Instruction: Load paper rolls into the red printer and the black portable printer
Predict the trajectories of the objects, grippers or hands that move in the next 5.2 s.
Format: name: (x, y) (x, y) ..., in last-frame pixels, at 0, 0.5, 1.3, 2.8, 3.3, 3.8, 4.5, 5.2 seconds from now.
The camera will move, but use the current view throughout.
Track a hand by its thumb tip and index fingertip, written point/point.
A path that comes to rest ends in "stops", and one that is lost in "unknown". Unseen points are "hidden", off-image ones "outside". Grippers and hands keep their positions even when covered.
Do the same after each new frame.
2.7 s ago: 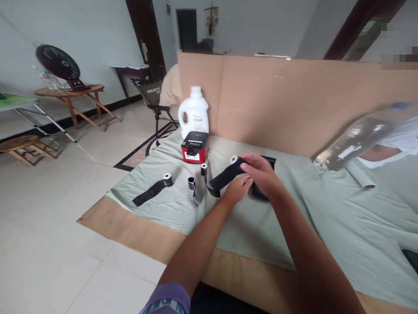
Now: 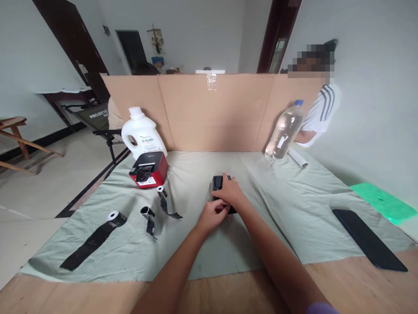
black portable printer: (222, 192) (276, 165) (290, 170) stops
red printer with black lid: (150, 169) (150, 169) (150, 169) (150, 169) (150, 168) (185, 167) (219, 182) (219, 182)
thin black roll with hollow core: (148, 214) (148, 214) hidden (109, 232) stops
small black paper roll: (162, 192) (162, 192) (164, 202) (136, 217) stops
left hand: (231, 208)/(231, 208) (232, 211)/(235, 210) (176, 190)/(181, 187) (102, 247)/(98, 234) (131, 165)/(133, 166) (170, 170)/(172, 160) (204, 186)/(202, 174) (205, 186)/(203, 175)
right hand: (213, 194)/(223, 175) (270, 165)/(282, 155) (214, 189)/(215, 172) (150, 212)/(136, 198) (148, 184)/(161, 159) (181, 188)/(191, 160) (217, 199)/(228, 173) (218, 200)/(234, 173)

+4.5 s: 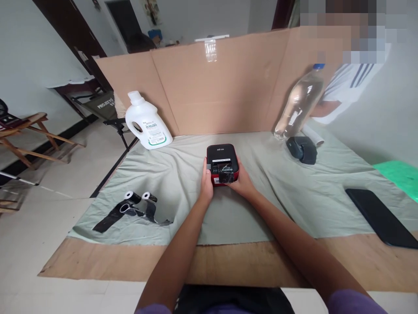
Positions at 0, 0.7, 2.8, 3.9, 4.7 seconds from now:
left hand: (207, 168)/(205, 157) (208, 168)/(207, 158) (209, 169)/(210, 169) (207, 169)/(211, 171) (208, 170)/(212, 172)
right hand: (220, 180)/(232, 154) (222, 182)/(238, 155) (223, 183)/(235, 157) (224, 183)/(236, 156) (232, 154)/(226, 149)

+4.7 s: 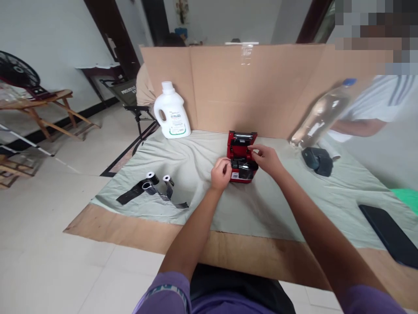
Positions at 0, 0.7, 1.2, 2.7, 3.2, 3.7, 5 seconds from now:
black paper roll with long tail: (152, 178) (152, 178) (152, 178) (149, 179) (180, 151) (228, 144) (238, 151)
black paper roll with short tail: hidden hidden (180, 146) (180, 158) stops
right hand: (252, 152)/(246, 147) (241, 154)/(246, 153) (179, 147)/(181, 141) (156, 184)/(152, 182) (178, 148)/(174, 144) (222, 129)/(215, 142) (240, 154)/(231, 150)

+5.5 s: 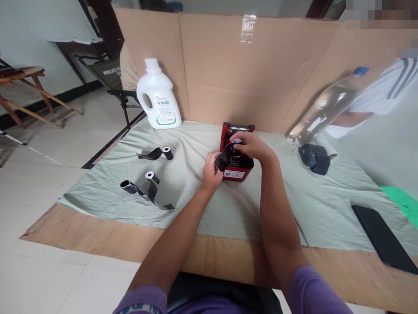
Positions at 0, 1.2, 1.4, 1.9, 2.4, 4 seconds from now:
black paper roll with short tail: (168, 153) (168, 153) (168, 153) (168, 153) (168, 153) (133, 162)
left hand: (223, 161)/(224, 155) (229, 167)/(232, 160) (233, 167)/(237, 165) (232, 167)/(238, 165) (228, 164)/(228, 152) (147, 148)/(141, 151)
right hand: (236, 147)/(231, 143) (233, 151)/(226, 147) (232, 153)/(223, 147) (256, 124)/(255, 124) (249, 153)/(248, 143) (252, 158)/(248, 152)

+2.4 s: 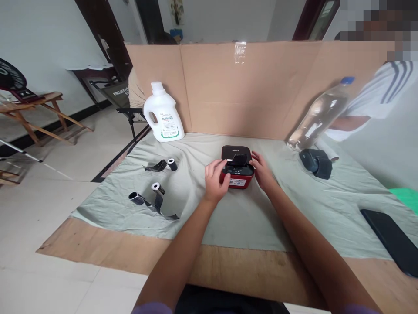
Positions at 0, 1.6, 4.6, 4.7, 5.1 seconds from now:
black portable printer: (315, 163) (315, 163) hidden hidden (241, 173)
red printer with black lid: (237, 167) (233, 167) (163, 148) stops
black paper roll with short tail: (172, 164) (141, 175) (137, 180) stops
left hand: (229, 174)/(228, 161) (154, 162)/(147, 165) (271, 214)/(271, 199) (274, 218)/(274, 202) (274, 223)/(276, 207)
right hand: (249, 161)/(248, 152) (253, 166)/(248, 161) unknown

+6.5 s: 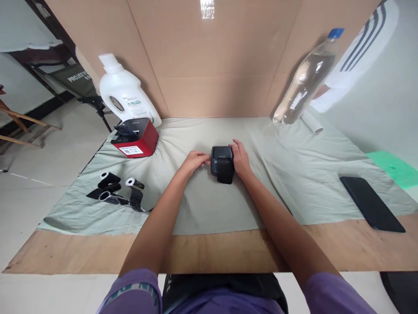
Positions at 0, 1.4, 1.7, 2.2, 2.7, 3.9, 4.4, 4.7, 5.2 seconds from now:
black paper roll with white end: hidden (221, 153) (221, 153) (224, 152) (224, 151) (183, 139) (142, 179) (134, 187) (132, 185)
left hand: (210, 158)/(211, 160) (214, 145)/(215, 146) (210, 145)/(210, 153) (220, 157)/(223, 153) (221, 158)/(223, 153) (189, 148)/(183, 144) (149, 178)/(148, 176) (129, 171)/(124, 161) (135, 186)/(129, 182)

